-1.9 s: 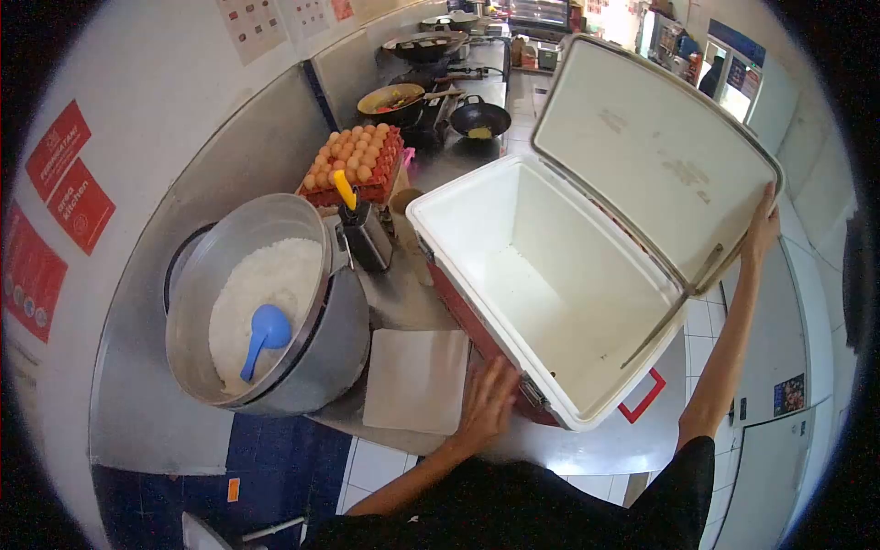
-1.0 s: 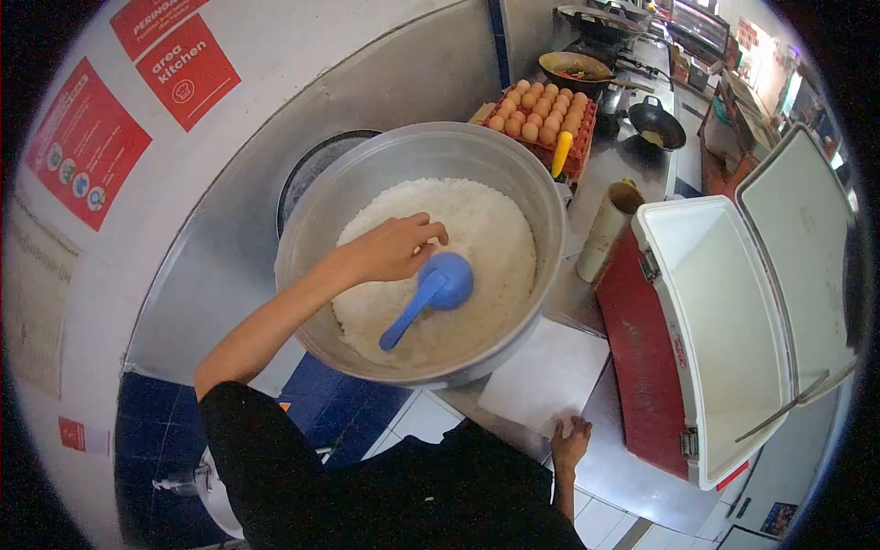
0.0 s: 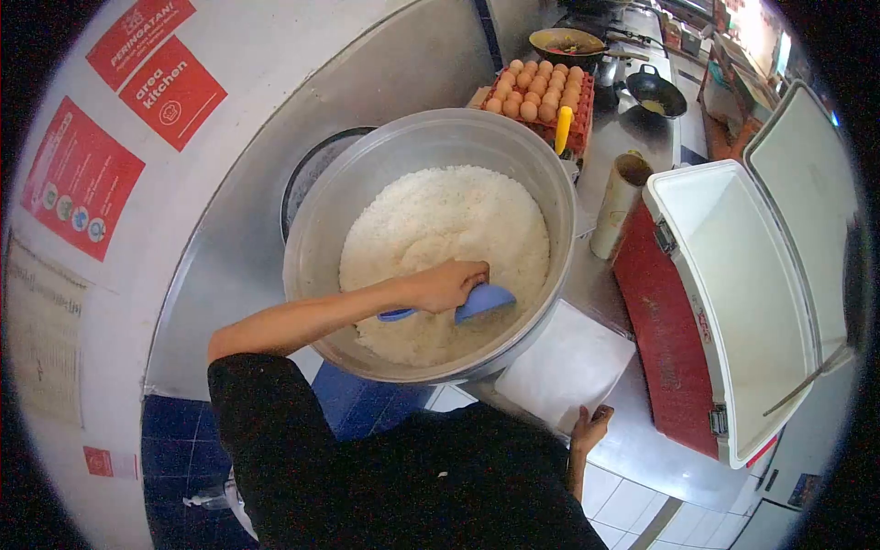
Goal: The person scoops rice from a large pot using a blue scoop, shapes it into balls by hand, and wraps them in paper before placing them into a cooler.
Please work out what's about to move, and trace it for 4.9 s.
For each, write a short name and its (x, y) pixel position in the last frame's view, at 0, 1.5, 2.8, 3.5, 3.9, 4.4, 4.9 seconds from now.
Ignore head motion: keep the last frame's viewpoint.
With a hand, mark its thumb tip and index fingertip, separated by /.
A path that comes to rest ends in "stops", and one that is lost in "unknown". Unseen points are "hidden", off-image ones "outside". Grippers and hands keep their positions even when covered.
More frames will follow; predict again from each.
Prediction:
blue plastic rice scoop: (474, 302) (551, 391) (557, 394) (416, 251) (395, 265) stops
white paper rice wrapper: (568, 366) (568, 366) (568, 366) (568, 366) (574, 388) (574, 388) (566, 405)
left hand: (481, 276)/(484, 279) (555, 381)/(569, 399) (574, 414)/(569, 398) (489, 365)/(476, 333) (543, 399)/(539, 390) (580, 414)/(581, 384) (547, 394)/(555, 388)
right hand: (585, 407)/(599, 409) (555, 447)/(560, 432) (570, 447)/(570, 435) (573, 449)/(573, 437) (594, 418)/(591, 423) (604, 370)/(612, 357) (584, 433)/(582, 428)

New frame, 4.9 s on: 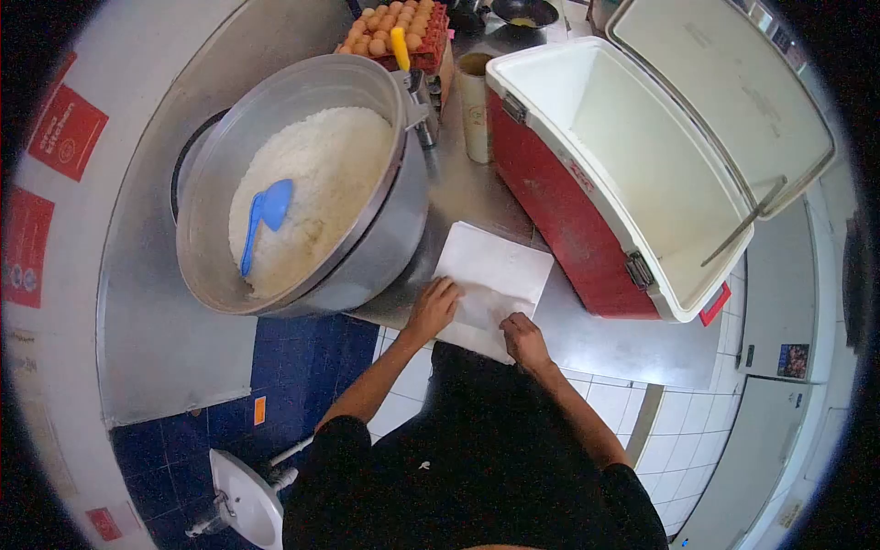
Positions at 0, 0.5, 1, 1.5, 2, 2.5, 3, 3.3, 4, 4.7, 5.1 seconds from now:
blue plastic rice scoop: (268, 212) (268, 212) (268, 212) (268, 212) (268, 212) (268, 212) (282, 203) (317, 199) (336, 262) (322, 197) (468, 317)
white paper rice wrapper: (483, 309) (474, 322) (481, 305) (472, 301) (575, 276) hidden hidden hidden hidden hidden hidden
left hand: (454, 300)/(460, 292) (448, 323)/(452, 309) (468, 286)/(471, 283) (463, 313)/(458, 291) (554, 299)/(548, 252) (338, 236)/(334, 204) (266, 202)/(268, 183) (299, 186)/(306, 183) (314, 230)/(322, 234) (296, 181)/(316, 203) (467, 305)/(473, 302)
right hand: (508, 331)/(503, 326) (501, 331)/(499, 320) (497, 313)/(502, 303) (489, 304)/(495, 302) (574, 290)/(603, 248) (615, 208)/(632, 196) (600, 187)/(607, 188) (624, 146)/(621, 146) (512, 326)/(511, 327) (483, 328)/(485, 328) (476, 357)/(480, 342)

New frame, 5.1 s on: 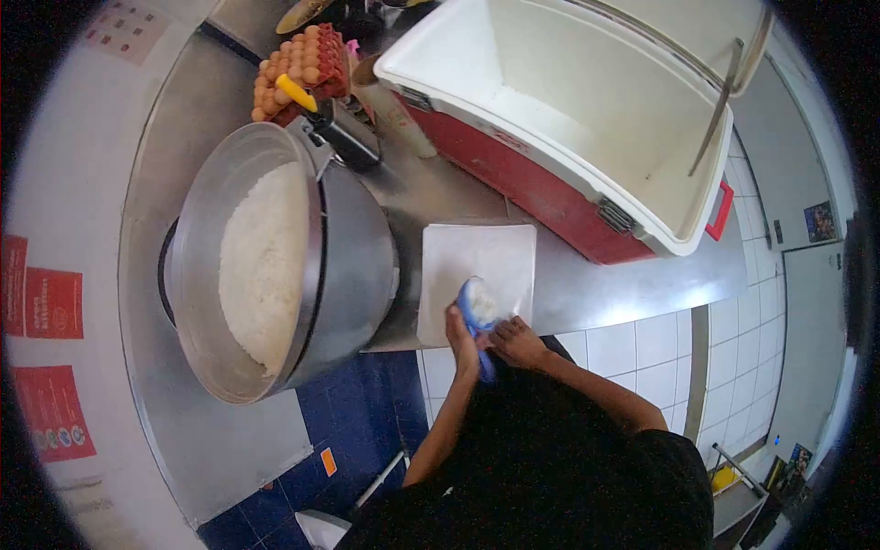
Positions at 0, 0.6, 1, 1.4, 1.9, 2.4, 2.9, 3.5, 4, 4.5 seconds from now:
blue plastic rice scoop: (476, 313) (480, 286) (485, 294) (479, 296) (225, 278) (281, 283) stops
white paper rice wrapper: (477, 276) (477, 276) (477, 276) (477, 276) (477, 276) (479, 280) (481, 279) (487, 279) (491, 277) (489, 301)
left hand: (461, 310)/(468, 303) (487, 293)/(468, 272) (489, 307)/(478, 290) (487, 312)/(475, 298) (233, 334)/(201, 325) (458, 345)/(454, 327) (452, 288)/(447, 290) (463, 291)/(459, 283) (500, 294)/(480, 255) (453, 313)/(458, 303)
right hand: (495, 351)/(494, 336) (497, 349)/(496, 340) (506, 352)/(501, 341) (510, 354)/(503, 340) (511, 351)/(502, 334) (508, 340)/(506, 327) (500, 283)/(504, 274) (501, 299)/(510, 295) (509, 267)/(509, 242) (514, 312)/(506, 308)

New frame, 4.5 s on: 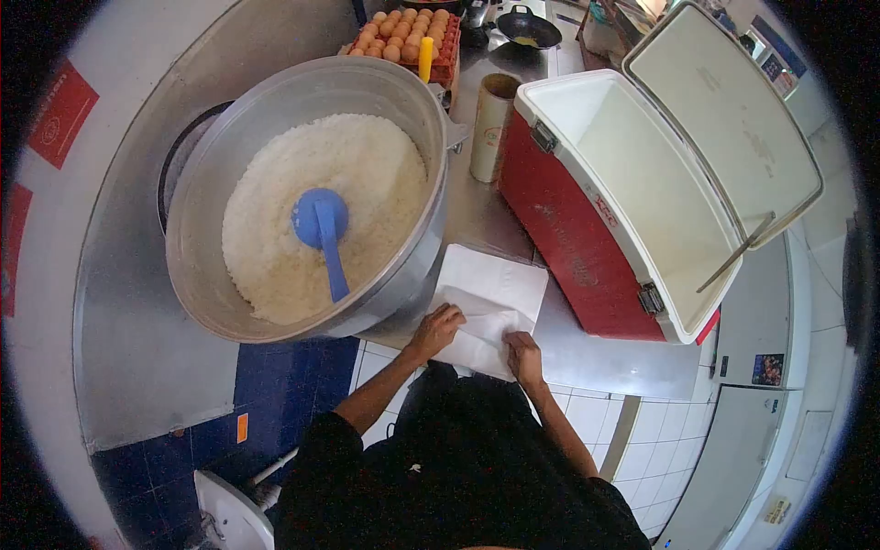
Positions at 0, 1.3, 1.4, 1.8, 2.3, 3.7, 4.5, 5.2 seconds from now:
blue plastic rice scoop: (323, 227) (323, 227) (323, 227) (323, 227) (323, 227) (386, 201) (347, 244) (474, 323)
white paper rice wrapper: (484, 330) (481, 317) (488, 304) (543, 292) (606, 207) hidden hidden hidden
left hand: (454, 328)/(463, 321) (475, 330)/(469, 306) (480, 313)/(473, 295) (596, 316)/(581, 276) (600, 338)/(593, 286) (365, 177)/(371, 180) (327, 216)/(344, 235) (492, 326)/(476, 307)
right hand: (511, 347)/(506, 342) (496, 322)/(506, 314) (501, 311)/(511, 303) (606, 316)/(627, 274) (627, 222)/(632, 209) (651, 166)/(645, 162) (471, 353)/(471, 347) (481, 377)/(479, 363)

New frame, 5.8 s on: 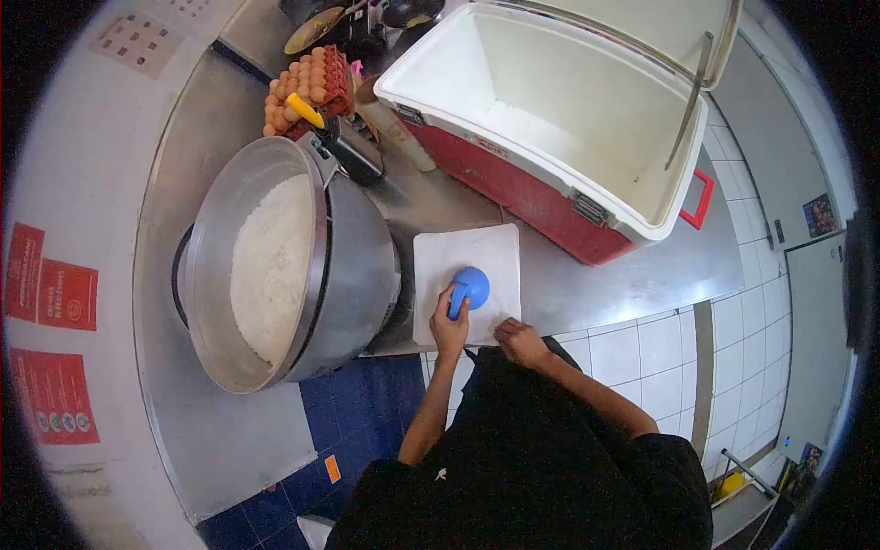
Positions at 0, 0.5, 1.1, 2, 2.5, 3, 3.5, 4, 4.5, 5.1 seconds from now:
blue plastic rice scoop: (467, 289) (458, 282) (283, 270) stops
white paper rice wrapper: (467, 282) (467, 282) (467, 282) (462, 281) (474, 280) (478, 274) (476, 296) (485, 278) (482, 286) (485, 260)
left hand: (467, 298)/(454, 283) (459, 300)/(444, 286) (272, 320)/(260, 316) (441, 294)/(436, 293) (455, 297)/(449, 289) (481, 285)/(457, 251) (442, 308)/(442, 300) (444, 287)/(441, 270) (444, 292)/(446, 282) (453, 271)/(450, 262)
right hand: (503, 343)/(498, 335) (507, 343)/(505, 336) (508, 345)/(503, 334) (475, 282)/(476, 274) (489, 294)/(496, 288) (478, 261)/(483, 243) (494, 305)/(484, 302) (487, 286)/(492, 271) (480, 289)/(480, 283) (474, 261)/(479, 248)

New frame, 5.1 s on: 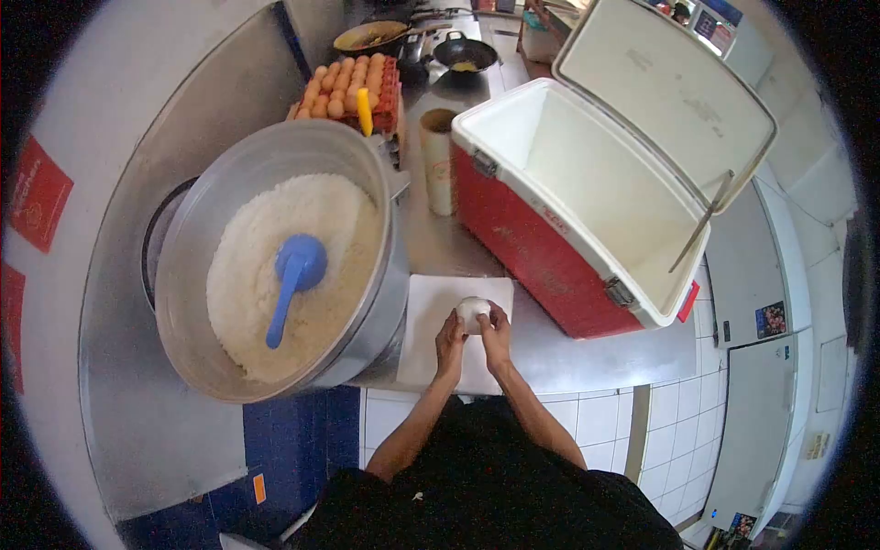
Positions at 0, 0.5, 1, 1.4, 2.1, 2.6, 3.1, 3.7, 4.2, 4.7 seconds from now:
blue plastic rice scoop: (297, 271) (297, 271) (297, 271) (297, 271) (305, 213) (359, 273) (352, 267) (298, 265) (453, 337) (473, 333)
white paper rice wrapper: (473, 313) (644, 319) (622, 264) stops
left hand: (460, 319)/(453, 309) (608, 365)/(589, 300) (516, 372)/(449, 325) (351, 359)/(330, 336) (296, 208)/(298, 197) (338, 267)/(351, 266) (334, 252)/(336, 253) (283, 252)/(305, 257) (442, 329)/(451, 329) (480, 344)/(464, 325)
right hand: (482, 314)/(486, 303) (645, 334)/(643, 279) (582, 249)/(589, 243) (605, 279)/(602, 278) (513, 311)/(505, 308) (479, 324)/(475, 327) (496, 344)/(493, 346) (493, 357)/(492, 357) (475, 395)/(477, 383) (475, 398)/(477, 390)

